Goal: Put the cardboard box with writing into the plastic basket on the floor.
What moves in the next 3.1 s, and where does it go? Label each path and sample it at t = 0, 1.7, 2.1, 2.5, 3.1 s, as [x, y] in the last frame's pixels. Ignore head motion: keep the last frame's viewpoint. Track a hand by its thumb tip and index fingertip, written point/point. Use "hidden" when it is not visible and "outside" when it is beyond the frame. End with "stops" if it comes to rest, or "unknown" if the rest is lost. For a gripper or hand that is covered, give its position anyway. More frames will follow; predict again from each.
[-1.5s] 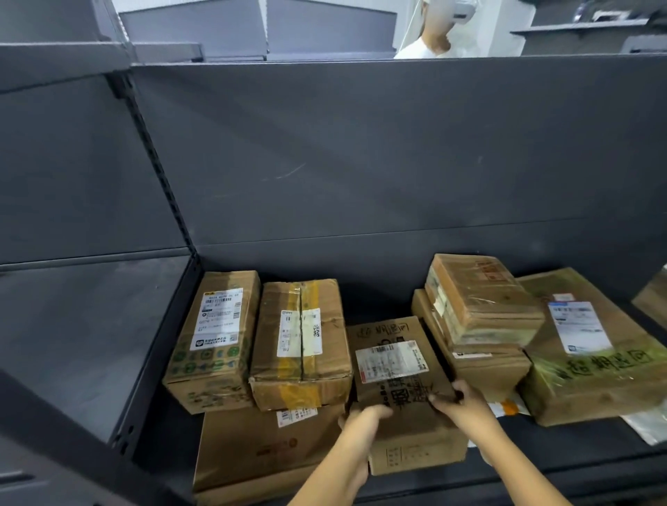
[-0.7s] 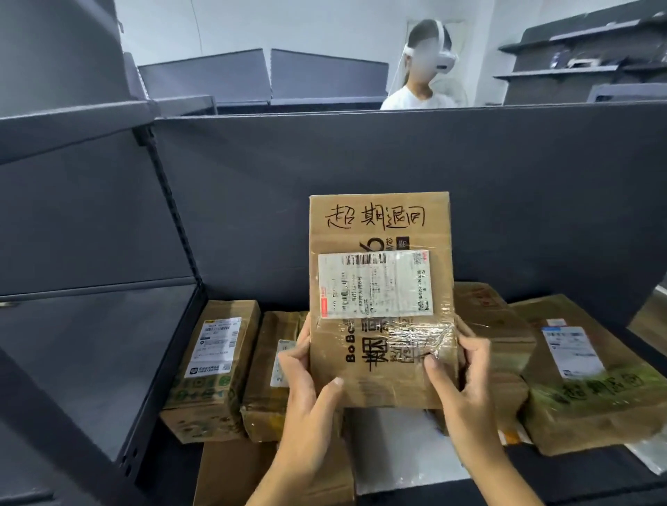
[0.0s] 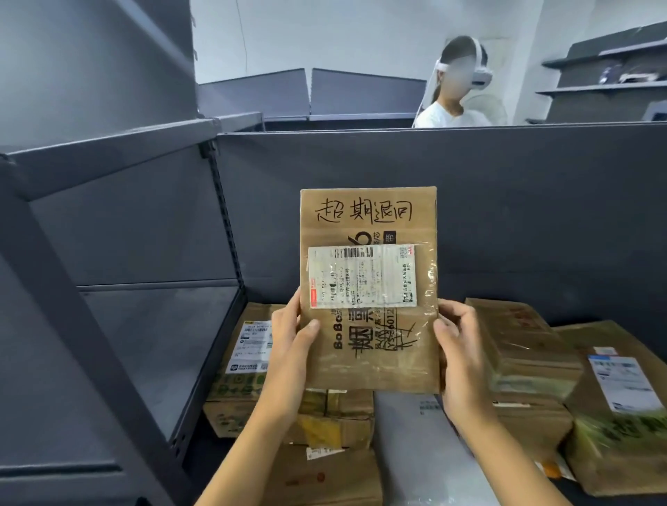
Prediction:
flat cardboard box with black print and handwriting: [369, 290] [336, 321] [398, 331] [663, 445] outside
left hand: [312, 318]/[310, 281] [262, 292]/[301, 292] [347, 285]/[376, 292] [579, 363]/[608, 349] outside
right hand: [434, 317]/[429, 294] [329, 356]/[338, 291] [453, 319]/[462, 285] outside outside

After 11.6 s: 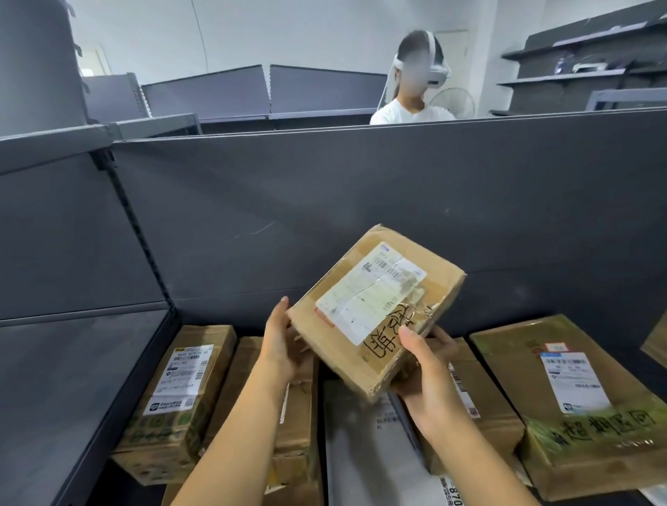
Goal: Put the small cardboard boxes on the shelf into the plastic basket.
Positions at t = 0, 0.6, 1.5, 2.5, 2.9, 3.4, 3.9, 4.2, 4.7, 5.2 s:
small cardboard box with red stamp and handwriting: [377, 310] [408, 290] [392, 319] [608, 423] outside outside outside outside outside outside
left hand: [293, 297]/[316, 303] [332, 296]/[342, 285] [320, 324]/[349, 309] [503, 400]/[508, 380] outside outside outside outside outside outside
right hand: [400, 335]/[420, 318] [406, 338]/[445, 320] [497, 222]/[462, 220] outside outside unknown

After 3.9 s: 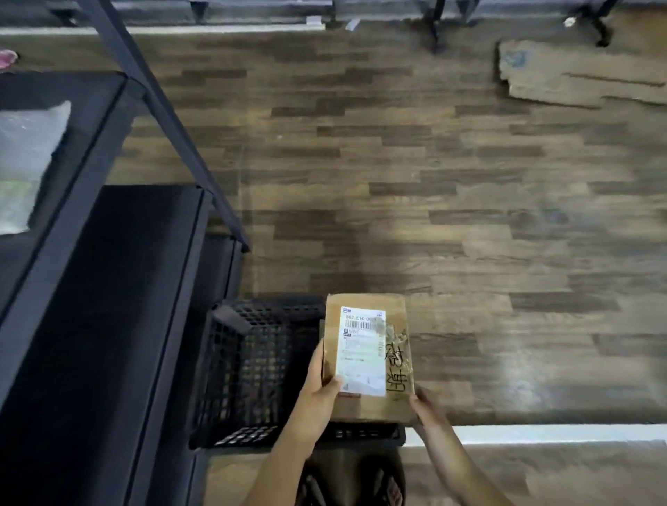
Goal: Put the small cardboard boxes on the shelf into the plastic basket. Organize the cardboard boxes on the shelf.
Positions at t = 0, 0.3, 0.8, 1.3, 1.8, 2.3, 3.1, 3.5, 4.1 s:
small cardboard box with red stamp and handwriting: [368, 357] [358, 362] [350, 344] [352, 346] [348, 349] [348, 349] hidden hidden hidden
left hand: [341, 377]/[326, 340] [338, 373]/[326, 350] [331, 359]/[323, 341] [337, 355]/[326, 340] [308, 321]/[294, 303] outside unknown
right hand: [408, 393]/[399, 386] [386, 378]/[384, 376] [373, 350]/[372, 349] [370, 348]/[379, 345] [336, 322]/[346, 298] outside/[49, 221] unknown

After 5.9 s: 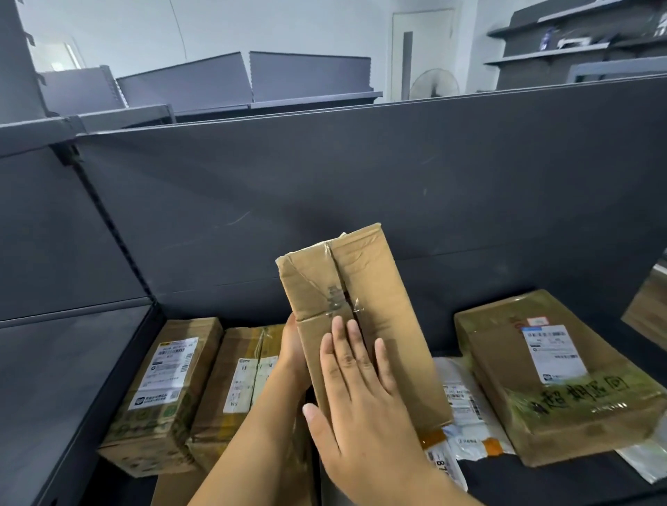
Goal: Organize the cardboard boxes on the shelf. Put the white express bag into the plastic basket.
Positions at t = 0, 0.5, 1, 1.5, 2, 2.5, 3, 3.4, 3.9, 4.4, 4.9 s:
plain cardboard box with white label: [360, 329] [360, 311] [361, 296] [387, 317] [381, 323] [246, 351] [227, 356] [218, 355] stops
small white express bag with orange tape: hidden hidden [411, 398] [411, 398] [411, 398] [411, 398] [411, 398] [411, 398] [411, 398] [411, 384] [408, 372]

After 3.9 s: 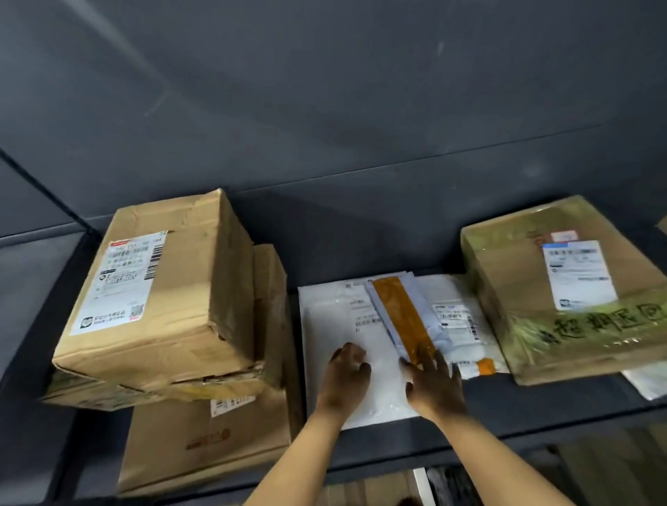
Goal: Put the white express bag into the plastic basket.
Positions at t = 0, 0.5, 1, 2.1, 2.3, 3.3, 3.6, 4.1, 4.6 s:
small white express bag with orange tape: [406, 316] [402, 318] [397, 310] [384, 272] [406, 269] outside outside hidden outside
left hand: [359, 365]/[365, 356] [344, 362]/[351, 351] [343, 343]/[348, 339] [358, 273]/[370, 265] [377, 267]/[391, 263] [625, 443]/outside outside outside outside
right hand: [406, 379]/[399, 352] [412, 366]/[416, 351] [411, 341]/[400, 326] [418, 268]/[410, 257] [442, 269]/[434, 257] outside outside outside outside

